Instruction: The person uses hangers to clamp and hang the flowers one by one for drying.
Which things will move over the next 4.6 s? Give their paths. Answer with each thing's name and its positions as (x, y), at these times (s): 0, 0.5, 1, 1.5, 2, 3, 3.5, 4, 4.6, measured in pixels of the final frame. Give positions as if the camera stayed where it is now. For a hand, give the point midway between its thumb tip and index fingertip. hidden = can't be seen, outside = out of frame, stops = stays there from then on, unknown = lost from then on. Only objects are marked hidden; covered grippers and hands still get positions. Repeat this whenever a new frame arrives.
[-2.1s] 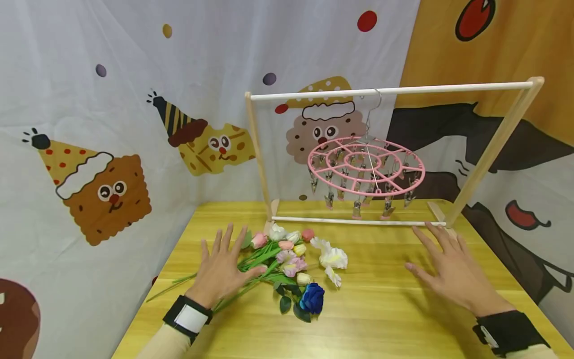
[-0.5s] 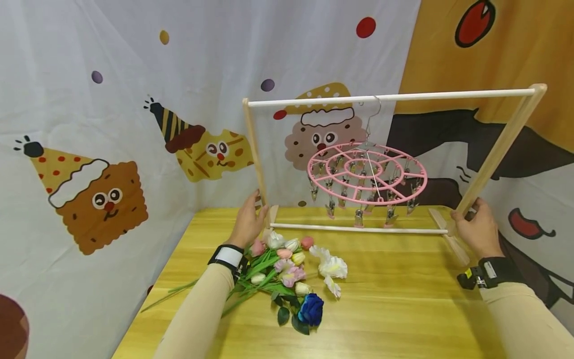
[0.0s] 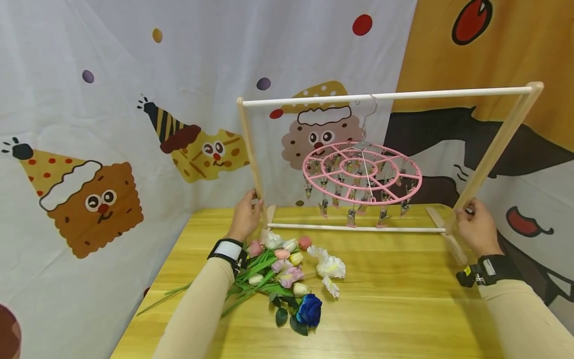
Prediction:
wooden rack with white rails: (386, 96) (375, 98) (371, 100) (366, 101) (359, 103) (355, 103) stops
pink round clip hanger: (362, 172) (355, 173) (348, 176) (348, 177) (341, 181) stops
left hand: (262, 195) (255, 196) (251, 199) (247, 201) (241, 205) (237, 209) (236, 211) (235, 211) (238, 244)
right hand: (469, 204) (464, 206) (462, 208) (458, 209) (454, 210) stops

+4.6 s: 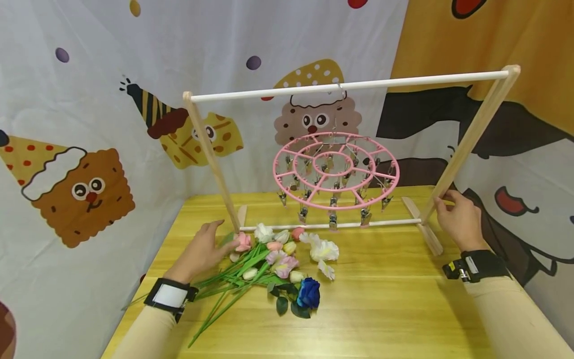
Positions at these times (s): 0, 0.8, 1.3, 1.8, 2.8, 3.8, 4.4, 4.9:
large white flower with thin stem: (321, 251) (321, 251) (332, 263) (349, 275) (346, 279) (362, 253) (355, 253) (334, 266)
yellow tulip: (289, 247) (289, 247) (300, 253) (316, 255) stops
blue rose: (307, 293) (307, 293) (310, 300) (318, 307) stops
bunch of pink and white flowers: (261, 259) (262, 259) (269, 258) (281, 256) stops
left hand: (232, 231) (245, 271) (252, 264) (267, 257) (261, 261) (267, 263) (276, 240) (305, 248)
right hand: (444, 196) (422, 220) (390, 231) (360, 248) (338, 285) (354, 273) (346, 268) (328, 263)

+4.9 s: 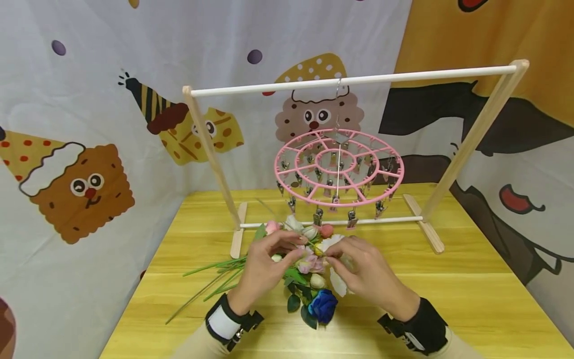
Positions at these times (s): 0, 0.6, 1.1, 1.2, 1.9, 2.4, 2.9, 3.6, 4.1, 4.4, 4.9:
large white flower with thin stem: (335, 264) (314, 268) (307, 265) (305, 264) (295, 256) (297, 247) (294, 240) (289, 242) (294, 237) (290, 234) (291, 230)
left hand: (307, 246) (320, 244) (322, 249) (321, 246) (309, 210) (315, 215) (310, 209) stops
right hand: (330, 261) (326, 249) (337, 235) (339, 235) (343, 231) (341, 231) (339, 230) (336, 228) stops

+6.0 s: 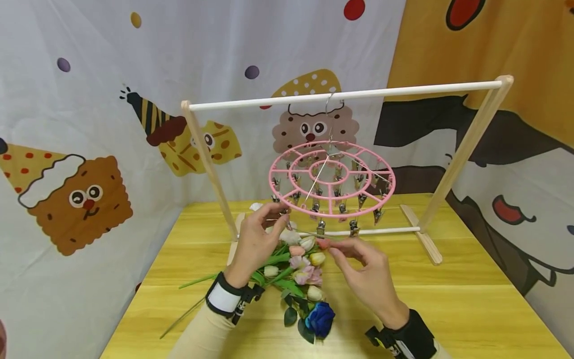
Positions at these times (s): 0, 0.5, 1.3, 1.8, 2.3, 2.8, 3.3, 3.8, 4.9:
large white flower with thin stem: (277, 226) (272, 219) (273, 212) (265, 221) stops
yellow tulip: (317, 258) (317, 258) (317, 258) (317, 258) (317, 258) (317, 258) (317, 258) (316, 258) (330, 249)
blue rose: (319, 318) (319, 318) (319, 318) (319, 318) (319, 318) (319, 318) (315, 315) (318, 311) (327, 297)
left hand: (292, 212) (283, 204) (278, 197) (270, 211) (273, 240) (272, 285) (270, 289) (268, 281) (277, 263)
right hand: (333, 251) (337, 261) (336, 269) (330, 276) (324, 281) (309, 292) (298, 312) (306, 309) (310, 288)

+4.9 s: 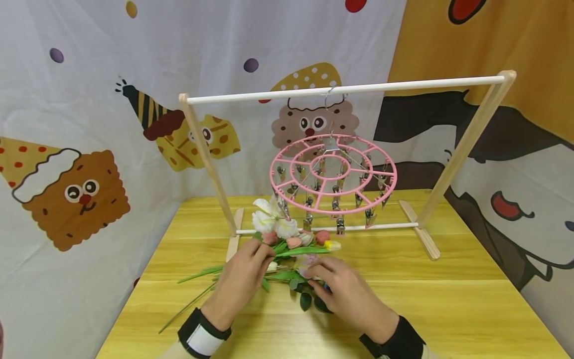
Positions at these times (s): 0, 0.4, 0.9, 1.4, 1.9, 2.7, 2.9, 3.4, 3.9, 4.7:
yellow tulip: (330, 245) (351, 255) (359, 264) (368, 270) (341, 259) (348, 258) (341, 262) (318, 265) (296, 259) (294, 242)
left hand: (276, 259) (291, 262) (299, 262) (274, 246) (272, 236) (312, 228) (312, 225) (313, 219) (310, 221) (307, 223)
right hand: (309, 284) (305, 267) (304, 265) (318, 259) (329, 257) (336, 245) (339, 239) (345, 228) (337, 228) (334, 233)

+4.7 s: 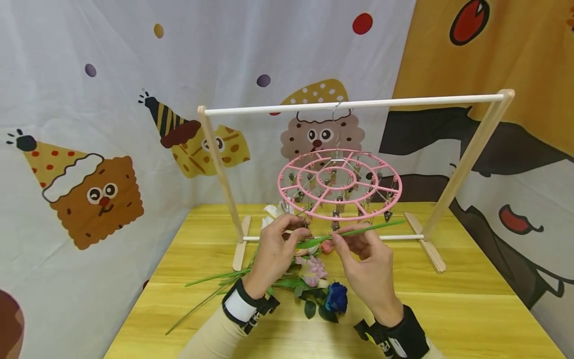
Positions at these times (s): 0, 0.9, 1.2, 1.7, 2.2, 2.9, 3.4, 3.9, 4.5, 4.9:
large white flower with thin stem: (273, 215) (273, 215) (273, 215) (273, 215) (273, 215) (273, 215) (273, 215) (281, 206) (294, 204) (299, 208)
yellow tulip: (300, 246) (303, 247) (301, 243) (302, 242) (305, 241) (302, 241) (301, 238) (297, 236) (293, 228) (293, 221)
left hand: (313, 229) (310, 224) (309, 224) (311, 225) (313, 225) (311, 225) (311, 225) (303, 220) (290, 212) (288, 206)
right hand: (339, 238) (334, 240) (330, 241) (327, 242) (327, 241) (325, 241) (323, 242) (325, 249) (331, 260) (329, 268)

